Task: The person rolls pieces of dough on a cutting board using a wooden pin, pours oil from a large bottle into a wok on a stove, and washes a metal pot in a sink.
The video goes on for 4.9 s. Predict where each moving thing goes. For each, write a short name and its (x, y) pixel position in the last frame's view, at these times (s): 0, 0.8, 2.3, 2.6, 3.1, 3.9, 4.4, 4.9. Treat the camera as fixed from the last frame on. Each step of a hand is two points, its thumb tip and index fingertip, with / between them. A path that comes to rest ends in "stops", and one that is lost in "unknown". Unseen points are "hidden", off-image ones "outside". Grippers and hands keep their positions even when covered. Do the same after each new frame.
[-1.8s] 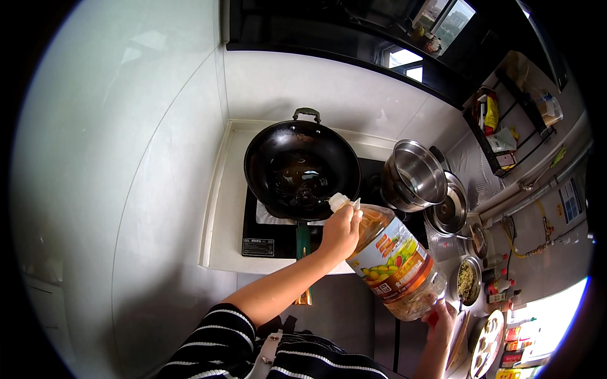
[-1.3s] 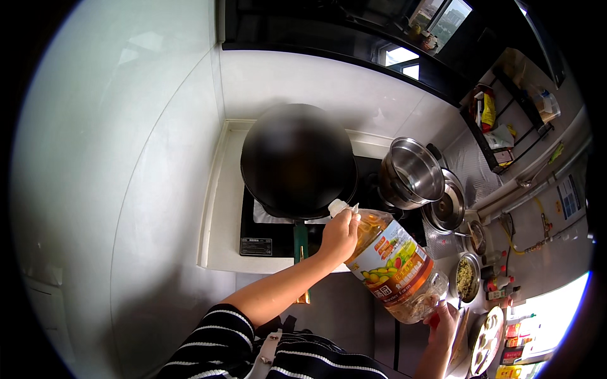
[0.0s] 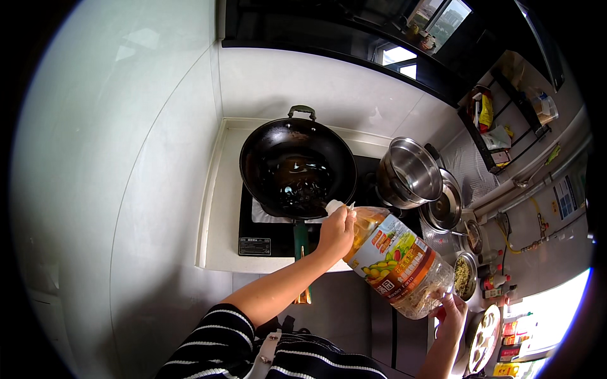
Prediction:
large plastic oil bottle: (395, 261) (395, 259) (393, 256) (394, 256) (392, 256) (363, 253) (362, 259) (373, 310)
red bottle cap: (439, 313) hidden (440, 314) (439, 314) (437, 313) (389, 328) (371, 327) (373, 342)
left hand: (353, 211)/(349, 221) (350, 210)/(346, 219) (349, 209)/(344, 219) (348, 208)/(345, 218) (349, 207)/(345, 216) (370, 202)/(363, 204) (392, 228)/(383, 230) (403, 330)/(399, 328)

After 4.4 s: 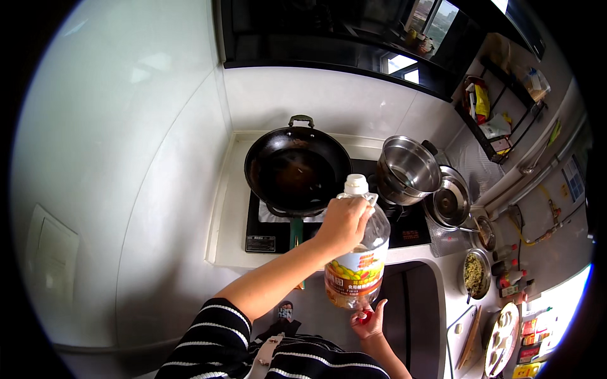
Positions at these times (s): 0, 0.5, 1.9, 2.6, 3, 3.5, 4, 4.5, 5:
large plastic oil bottle: (358, 251) (383, 314) (258, 294) stops
red bottle cap: (365, 317) (374, 339) (263, 295) hidden hidden hidden (259, 299) stops
left hand: (372, 211)/(363, 214) (393, 317)/(389, 315) (266, 306)/(265, 303) (266, 316)/(262, 312) (262, 322)/(258, 320) (265, 328)/(262, 324) (280, 337)/(277, 331) (296, 327)/(293, 321) (294, 313)/(290, 309)
right hand: (388, 300)/(362, 297) (386, 321)/(371, 327) (267, 298)/(266, 290) (261, 302)/(259, 297) (258, 302)/(262, 296) (262, 301)/(260, 294) (318, 305)/(324, 299) (333, 219)/(346, 215) (343, 213)/(353, 210)

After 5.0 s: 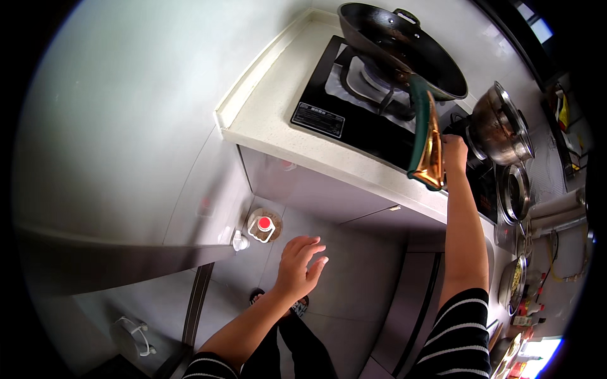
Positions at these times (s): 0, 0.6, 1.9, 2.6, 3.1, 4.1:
left hand: (323, 258)/(322, 248) (334, 254)/(331, 240) (388, 193)/(392, 177) (386, 196)/(394, 177) (374, 189)/(383, 170) (380, 151)/(363, 129)
right hand: (431, 136)/(441, 140) (431, 138)/(439, 136) (433, 139)/(440, 138) (433, 140)/(438, 137) (431, 155)/(445, 141) (370, 100)/(365, 113)

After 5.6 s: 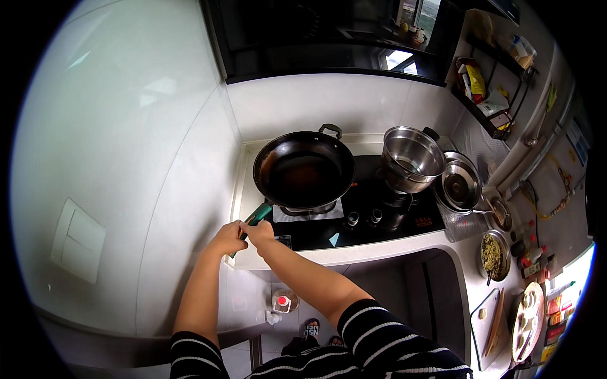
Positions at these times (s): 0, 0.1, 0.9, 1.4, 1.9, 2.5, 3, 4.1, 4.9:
left hand: (243, 245)/(241, 234) (242, 243)/(238, 234) (304, 236)/(305, 208) (442, 324)/(465, 318) (472, 323)/(480, 314) (475, 326)/(478, 318) (477, 326)/(477, 319) (476, 316)/(475, 310) (469, 338)/(481, 325)
right hand: (238, 224)/(251, 231) (238, 223)/(249, 230) (295, 247)/(291, 255) (462, 339)/(451, 340) (480, 347)/(484, 345) (525, 330)/(529, 327) (530, 325)/(529, 324) (465, 326)/(478, 317) (477, 337)/(485, 334)

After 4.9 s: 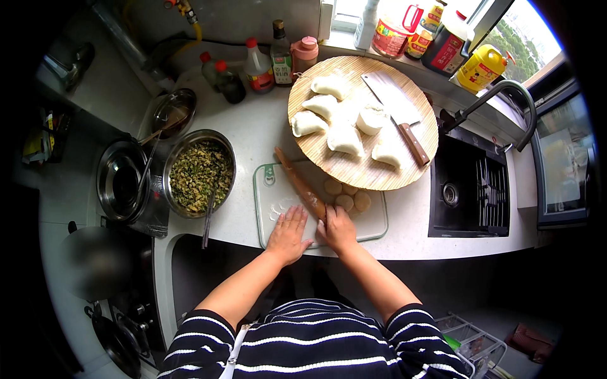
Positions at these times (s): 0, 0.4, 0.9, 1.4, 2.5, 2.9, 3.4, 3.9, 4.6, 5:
small round dough piece: hidden hidden hidden hidden (258, 224) (265, 214) (267, 215) (279, 209) (288, 212) (293, 214)
left hand: (311, 239)/(304, 212) (293, 215)/(295, 198) (304, 232)/(296, 209) (309, 240)/(294, 209) (255, 220)/(252, 216) (262, 210)/(263, 206) (265, 215)/(266, 207) (277, 210)/(276, 201) (306, 236)/(294, 211) (294, 224)/(294, 208)
right hand: (322, 222)/(327, 205) (322, 223)/(328, 204) (326, 221)/(332, 203) (325, 222)/(332, 205) (275, 238)/(277, 206) (277, 238)/(276, 206) (281, 227)/(276, 206) (302, 204)/(297, 200) (316, 223)/(313, 211) (322, 220)/(327, 197)

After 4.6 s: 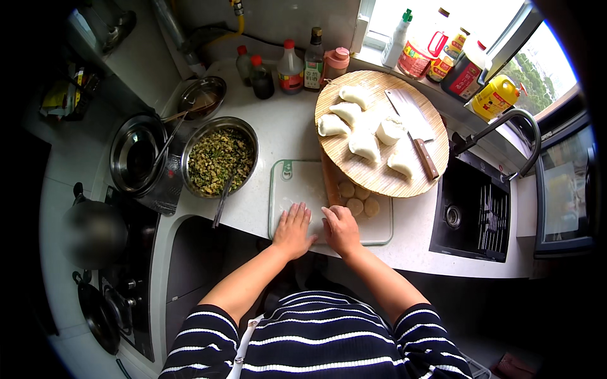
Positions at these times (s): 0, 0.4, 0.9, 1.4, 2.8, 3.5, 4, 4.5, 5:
wooden rolling pin: (331, 188) (329, 191) (321, 197) (334, 197) (318, 226) (326, 206) (327, 204) (332, 215) (344, 201)
small round dough piece: (300, 209) (305, 211) (308, 229) hidden (314, 221) (314, 221) (314, 221) (314, 221) (323, 208)
left hand: (313, 235)/(305, 209) (303, 221)/(306, 206) (312, 243)/(307, 217) (324, 239)/(325, 218) unknown
right hand: (326, 222)/(325, 210) (331, 222)/(339, 199) (338, 228)/(342, 206) (353, 226)/(356, 207) (327, 256)/(339, 221) (329, 219)/(352, 190) (329, 215)/(352, 184) (353, 236)/(353, 220) (360, 234)/(365, 215)

